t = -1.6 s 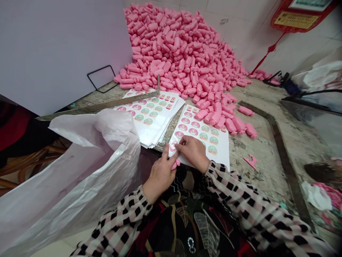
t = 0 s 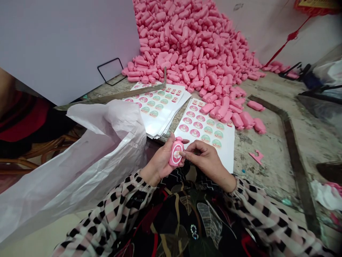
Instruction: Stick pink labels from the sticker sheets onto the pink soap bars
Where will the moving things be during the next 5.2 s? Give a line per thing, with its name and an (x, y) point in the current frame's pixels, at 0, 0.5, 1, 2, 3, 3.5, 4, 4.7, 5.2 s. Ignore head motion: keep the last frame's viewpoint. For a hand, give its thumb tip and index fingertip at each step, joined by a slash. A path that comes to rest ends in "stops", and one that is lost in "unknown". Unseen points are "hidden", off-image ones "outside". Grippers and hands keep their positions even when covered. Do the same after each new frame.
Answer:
pink soap bar: (176, 153) (177, 154) (177, 158) (260, 223) hidden hidden hidden hidden hidden
pink oval label: (177, 153) (177, 156) (177, 161) hidden hidden hidden hidden hidden hidden
partly used sticker sheet: (206, 132) (206, 132) (206, 132) (206, 132) (205, 130) (207, 125) (200, 136) (167, 135) (164, 133)
left hand: (175, 136)/(188, 141) (175, 136)/(189, 142) (189, 162)/(187, 147) (201, 171)/(198, 161) (182, 168)/(181, 161) (202, 133)/(204, 140) (195, 137)/(193, 135) (156, 137)/(153, 133) (152, 137)/(145, 129)
right hand: (183, 153)/(187, 155) (184, 154)/(186, 155) (193, 154)/(196, 152) (258, 224)/(256, 221) (221, 163)/(213, 157) (217, 156)/(218, 162) (200, 115)/(195, 109) (212, 116)/(207, 112) (191, 142)/(189, 154)

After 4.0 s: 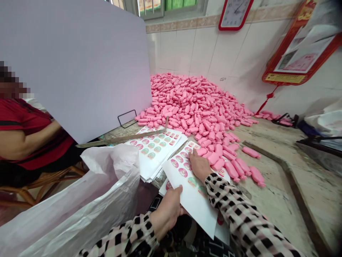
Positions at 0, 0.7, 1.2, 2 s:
partly used sticker sheet: (192, 184) (159, 180) (157, 179) hidden
left hand: (185, 185)/(185, 182) (146, 184)/(146, 177) (142, 184)/(140, 174) (146, 190)/(150, 181)
right hand: (194, 160)/(190, 154) (205, 162)/(201, 157) (180, 192)/(178, 206) unknown

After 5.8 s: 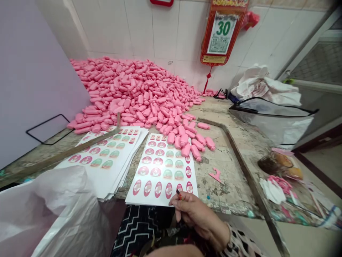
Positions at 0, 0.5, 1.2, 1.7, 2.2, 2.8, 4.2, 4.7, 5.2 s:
pink soap bar: hidden hidden hidden hidden hidden (174, 153) (170, 158) (170, 158) (180, 167)
pink soap bar: (196, 152) (196, 152) (196, 152) (178, 163) (162, 166) (162, 169) stops
pink soap bar: (186, 150) (186, 150) (186, 150) (167, 154) (151, 158) (148, 159) stops
right hand: (173, 202)/(174, 204) (177, 196)/(177, 199) (204, 139)/(201, 139) (181, 148)/(180, 142) (165, 156)/(162, 149) (181, 149)/(180, 145) (179, 137)/(180, 139) (178, 152)/(178, 152) (189, 166)/(189, 174)

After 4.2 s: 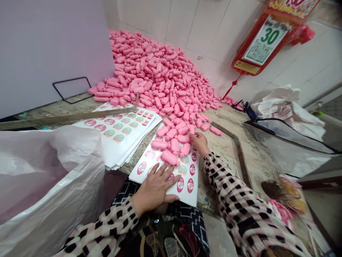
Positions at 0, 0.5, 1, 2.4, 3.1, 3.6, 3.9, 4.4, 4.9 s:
pink soap bar: (185, 150) (185, 150) (193, 162) (200, 176) hidden hidden hidden hidden hidden
right hand: (192, 134)/(192, 136) (189, 147)/(188, 148) (199, 164)/(198, 172) (209, 159)/(206, 162) (202, 157)/(201, 159) (201, 157)/(201, 159) (201, 158)/(200, 159) (199, 158)/(200, 160) (198, 155)/(201, 158)

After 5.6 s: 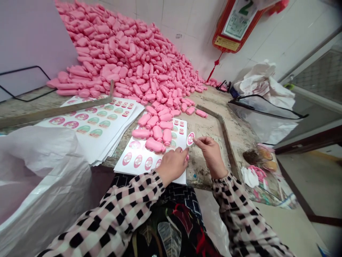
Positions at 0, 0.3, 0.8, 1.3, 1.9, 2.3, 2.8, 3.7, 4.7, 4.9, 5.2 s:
pink soap bar: (187, 157) (173, 153) (172, 154) (172, 155) (172, 156) (172, 156) (176, 159) (177, 161) (195, 176) (216, 191) (214, 224)
pink oval label: (190, 139) (187, 149) (175, 155) (174, 156) (174, 157) (173, 157) (177, 160) (176, 161) (194, 180) (214, 195) hidden
left hand: (188, 158)/(189, 147) (174, 136)/(182, 141) (168, 136)/(183, 141) (170, 135)/(183, 141) (172, 137)/(185, 142) (174, 137)/(184, 142) (174, 139)/(183, 149) (175, 141)/(186, 154) (192, 157)/(194, 163) (194, 159)/(196, 166) (194, 160)/(197, 168)
right hand: (195, 139)/(197, 141) (192, 150)/(194, 153) (180, 155)/(184, 159) (179, 156)/(182, 159) (180, 157)/(181, 161) (181, 159)/(183, 160) (185, 151)/(185, 153) (194, 155)/(189, 155) (202, 177)/(205, 170) (217, 192)/(217, 180) (221, 223)/(218, 215)

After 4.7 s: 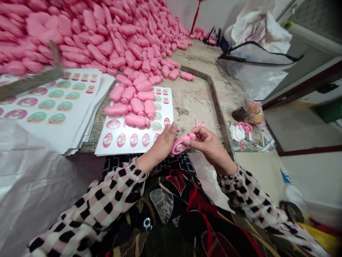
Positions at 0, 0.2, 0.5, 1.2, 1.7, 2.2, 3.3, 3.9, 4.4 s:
pink soap bar: (182, 143) (204, 153) (205, 178) hidden hidden hidden hidden hidden hidden
pink oval label: (180, 147) (202, 156) hidden hidden hidden hidden hidden hidden hidden
pink soap bar: (137, 121) (137, 121) (137, 121) (137, 121) (147, 132) (153, 163) (169, 157) stops
pink oval label: (166, 139) (166, 139) (166, 139) (166, 139) (166, 139) (166, 139) (166, 139) (166, 138) (168, 129)
small thin metal pick: hidden hidden hidden hidden hidden (172, 129) (173, 137) hidden hidden
left hand: (175, 124)/(180, 131) (178, 126)/(182, 133) (179, 127)/(184, 135) (160, 144)/(161, 147) (129, 133)/(140, 138) (160, 157)/(164, 154) (164, 160)/(173, 144) (164, 160)/(173, 141) (167, 160)/(173, 144)
right hand: (188, 143)/(191, 136) (205, 153)/(205, 143) (211, 176)/(208, 170) (152, 124)/(150, 121) (162, 137)/(153, 129) (177, 135)/(172, 131) (176, 137)/(175, 138) (172, 136)/(175, 139) (174, 127)/(179, 131)

